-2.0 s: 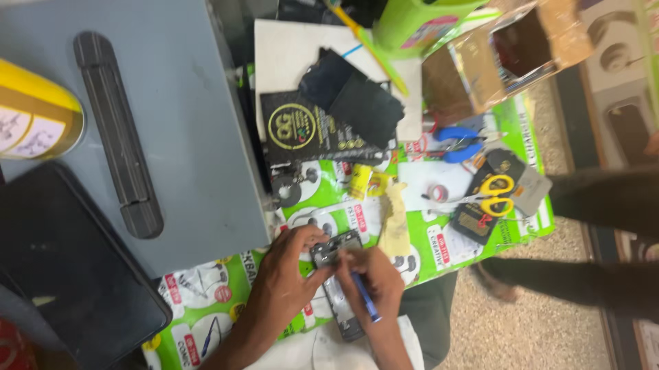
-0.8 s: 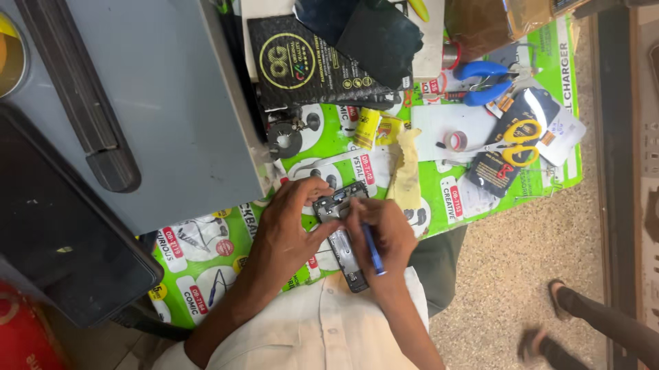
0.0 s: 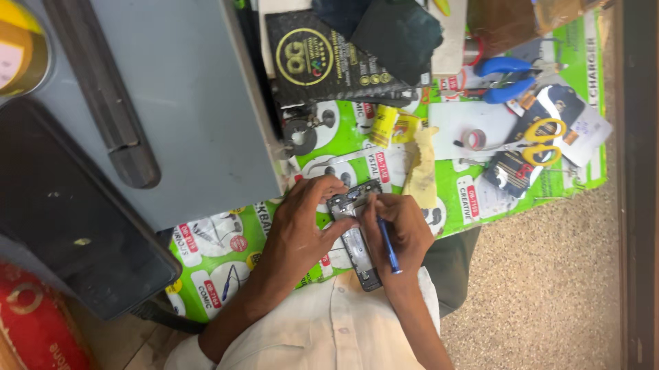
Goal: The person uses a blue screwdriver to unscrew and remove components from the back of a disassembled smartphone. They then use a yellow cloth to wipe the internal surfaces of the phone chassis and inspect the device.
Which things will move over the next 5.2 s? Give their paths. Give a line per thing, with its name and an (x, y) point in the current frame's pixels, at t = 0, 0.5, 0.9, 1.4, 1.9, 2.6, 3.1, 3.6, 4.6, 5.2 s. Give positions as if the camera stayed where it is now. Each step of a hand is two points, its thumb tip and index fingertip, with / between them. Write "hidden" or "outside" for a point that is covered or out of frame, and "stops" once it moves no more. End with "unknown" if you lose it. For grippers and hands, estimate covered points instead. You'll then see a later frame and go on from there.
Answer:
blue screwdriver: (385, 238) (373, 234) (375, 230) (374, 227) (372, 228) (377, 219) (379, 217) (376, 218) (389, 227) (374, 231)
disassembled smartphone chassis: (366, 234) (363, 225) (365, 226) (366, 227) (361, 225) (355, 225) (355, 224) (353, 225) (360, 221) (360, 220)
left hand: (351, 225)/(338, 183) (348, 209)/(320, 150) (346, 210)/(317, 152) (348, 208)/(315, 150) (344, 209)/(321, 153) (345, 211)/(332, 157) (335, 209)/(330, 160) (339, 211)/(330, 163) (348, 216)/(337, 172) (347, 216)/(326, 158)
right hand: (366, 199)/(379, 212) (349, 202)/(366, 212) (343, 205)/(354, 208) (344, 201)/(358, 206) (347, 199)/(355, 201) (358, 184)/(369, 195) (352, 184)/(361, 191) (352, 187)/(360, 190) (371, 205)/(379, 203) (361, 205)/(369, 209)

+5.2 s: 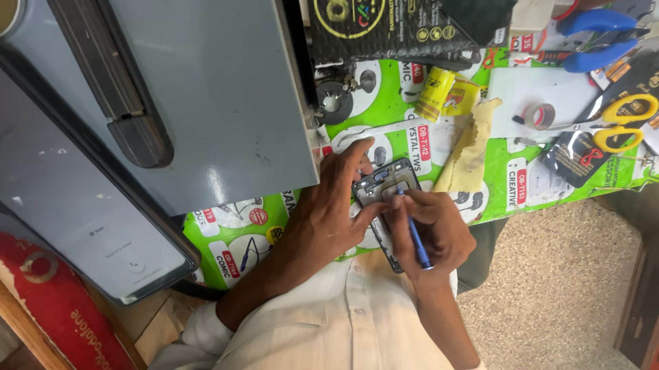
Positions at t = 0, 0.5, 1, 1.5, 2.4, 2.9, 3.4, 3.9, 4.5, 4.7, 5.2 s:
blue screwdriver: (412, 228) (398, 236) (412, 238) (404, 232) (407, 234) (407, 237) (410, 224) (412, 228) (402, 237) stops
left hand: (382, 208)/(366, 141) (372, 207)/(367, 140) (381, 209)/(368, 141) (376, 209)/(369, 141) (378, 208)/(369, 142) (376, 206)/(372, 144) (377, 203)/(372, 146) (377, 206)/(376, 151) stops
right hand: (400, 198)/(409, 203) (379, 208)/(392, 218) (396, 209)/(407, 220) (387, 211)/(400, 221) (388, 211)/(401, 222) (388, 207)/(401, 215) (387, 203)/(399, 211) (391, 206)/(401, 211) (383, 213)/(399, 223) (380, 214)/(396, 223) (385, 211)/(399, 222)

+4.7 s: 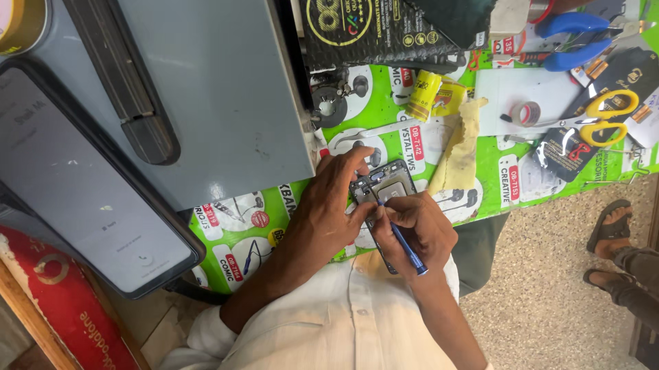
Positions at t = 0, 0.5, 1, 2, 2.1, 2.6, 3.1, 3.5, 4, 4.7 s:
blue screwdriver: (397, 234) (401, 236) (403, 233) (402, 234) (404, 234) (404, 235) (409, 235) (407, 234) (424, 230) (417, 230)
left hand: (370, 208)/(369, 150) (375, 208)/(370, 153) (376, 210)/(372, 152) (370, 201)/(382, 158) (375, 200)/(385, 159) stops
right hand: (377, 211)/(392, 219) (381, 209)/(395, 218) (386, 209)/(401, 221) (384, 210)/(397, 219) (386, 212)/(398, 221) (385, 212)/(399, 223) (386, 206)/(404, 222) (389, 208)/(405, 222) (405, 204)/(417, 213) (398, 208)/(414, 218)

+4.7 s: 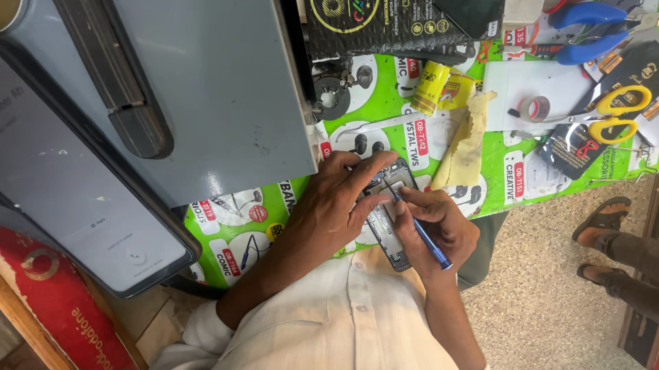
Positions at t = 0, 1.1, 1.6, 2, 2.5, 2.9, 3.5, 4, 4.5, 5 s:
blue screwdriver: (418, 226) (421, 226) (418, 227) (420, 227) (421, 226) (421, 225) (410, 215) (442, 236) (389, 215) (433, 276)
disassembled smartphone chassis: (395, 214) (394, 213) (394, 214) (393, 213) (396, 213) (394, 214) (389, 218) (379, 197) (370, 193) (359, 172)
left hand: (383, 201)/(390, 154) (391, 197)/(390, 154) (389, 197)/(391, 155) (392, 194)/(390, 152) (393, 195)/(389, 154) (393, 193)/(390, 153) (379, 186)/(385, 152) (367, 170)/(377, 133) (374, 162)/(378, 131) (388, 145)/(377, 114)
right hand: (399, 204)/(415, 214) (399, 202)/(415, 215) (396, 202)/(413, 215) (399, 199)/(415, 214) (400, 201)/(417, 215) (402, 198)/(416, 212) (393, 194)/(402, 198) (419, 231)/(425, 223) (391, 221)/(392, 210) (433, 292)/(423, 268)

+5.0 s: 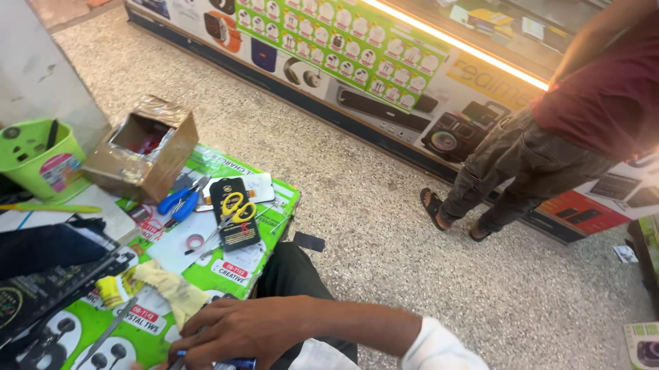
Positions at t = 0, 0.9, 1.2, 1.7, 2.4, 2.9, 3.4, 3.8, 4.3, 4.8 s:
blue screwdriver: (221, 363) (322, 222) (264, 224) (245, 238) (250, 233) (252, 232) (242, 249) (230, 282) (243, 283) (297, 268)
disassembled smartphone chassis: (180, 364) (208, 224) (190, 237) (190, 245) (210, 245) (198, 245) (213, 255) (215, 263) (211, 270) (218, 271)
left hand: (174, 324)/(159, 316) (216, 231)/(244, 184) (187, 213)/(188, 162) (197, 229)/(200, 181) (157, 192)/(228, 180) (167, 182)/(224, 185) (193, 184)/(244, 192) (208, 186)/(248, 203) (213, 199)/(254, 216) (180, 179)/(248, 202)
right hand: outside/(193, 366) (340, 208)/(305, 201) (239, 204)/(248, 195) (225, 216)/(247, 220) (223, 209)/(241, 224) (223, 216)/(236, 222) (211, 236)/(230, 226) (201, 273)/(215, 262) (212, 265)/(235, 266) (267, 247)/(295, 247)

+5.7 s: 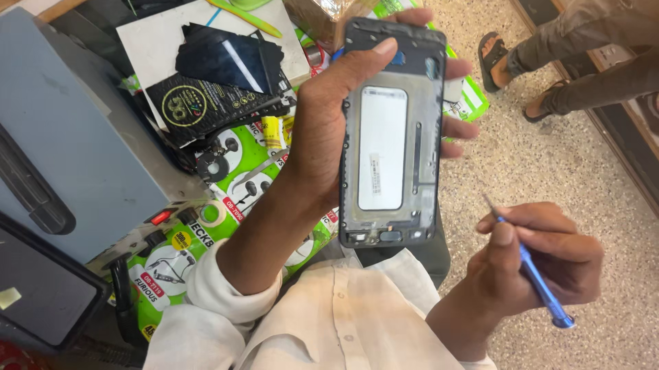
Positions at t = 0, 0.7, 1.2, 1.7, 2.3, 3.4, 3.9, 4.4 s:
blue screwdriver: (528, 263) (477, 282) (515, 275) (487, 227) (486, 223) (480, 225) (485, 223) (494, 212)
disassembled smartphone chassis: (391, 139) (354, 121) (355, 125) (401, 131) (388, 121) (389, 121) (388, 122) (400, 130)
left hand: (378, 53)/(425, 20) (307, 57)/(391, 33) (306, 62)/(399, 40) (384, 100)/(441, 58) (369, 63)/(420, 64) (371, 46)/(435, 50) (361, 46)/(438, 52) (383, 56)/(433, 14)
right hand: (508, 219)/(531, 231) (452, 242)/(482, 258) (538, 291)/(518, 244) (423, 217)/(467, 219) (425, 215)/(465, 218) (430, 205)/(459, 220) (436, 217)/(473, 213) (496, 185)/(481, 196)

